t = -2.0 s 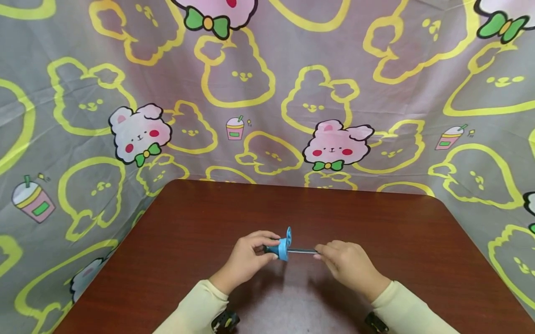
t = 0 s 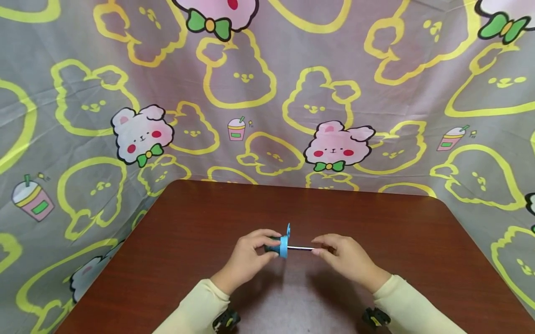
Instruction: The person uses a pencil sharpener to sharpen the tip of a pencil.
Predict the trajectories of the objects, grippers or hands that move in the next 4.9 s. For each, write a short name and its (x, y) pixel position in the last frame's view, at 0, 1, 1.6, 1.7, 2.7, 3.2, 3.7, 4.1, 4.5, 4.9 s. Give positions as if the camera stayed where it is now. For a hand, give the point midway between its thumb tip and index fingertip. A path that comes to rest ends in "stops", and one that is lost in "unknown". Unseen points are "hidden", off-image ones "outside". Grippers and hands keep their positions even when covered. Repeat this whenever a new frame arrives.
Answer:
right hand: (311, 250) (313, 260) (314, 259) (312, 256) (317, 262) (312, 250) (314, 259) (313, 255) stops

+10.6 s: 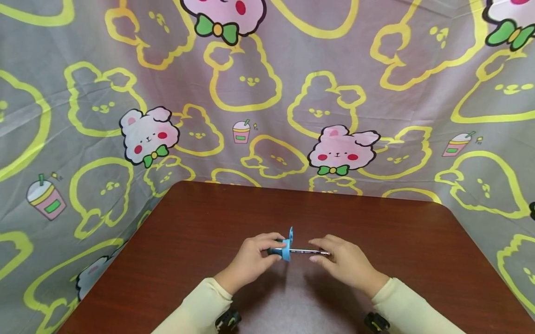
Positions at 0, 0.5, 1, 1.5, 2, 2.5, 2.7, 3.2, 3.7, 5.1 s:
right hand: (309, 253) (311, 258) (311, 263) (313, 259) (313, 262) (315, 263) (313, 262) (313, 256) stops

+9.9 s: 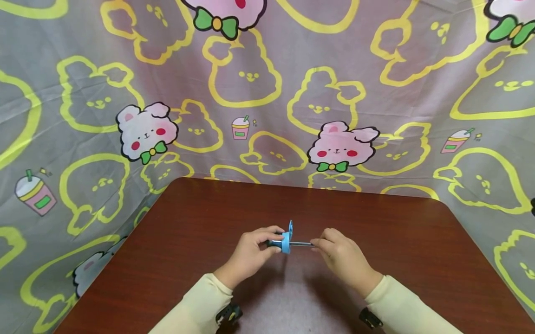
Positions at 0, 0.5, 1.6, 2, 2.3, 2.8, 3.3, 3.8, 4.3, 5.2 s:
black and silver pencil: (306, 244) (306, 246) (309, 247) (307, 243) (311, 242) (317, 240) (323, 237) (331, 237) (339, 237) (358, 242)
right hand: (311, 246) (310, 247) (312, 249) (317, 247) (320, 246) (324, 247) (330, 245) (337, 245) (345, 247) (364, 250)

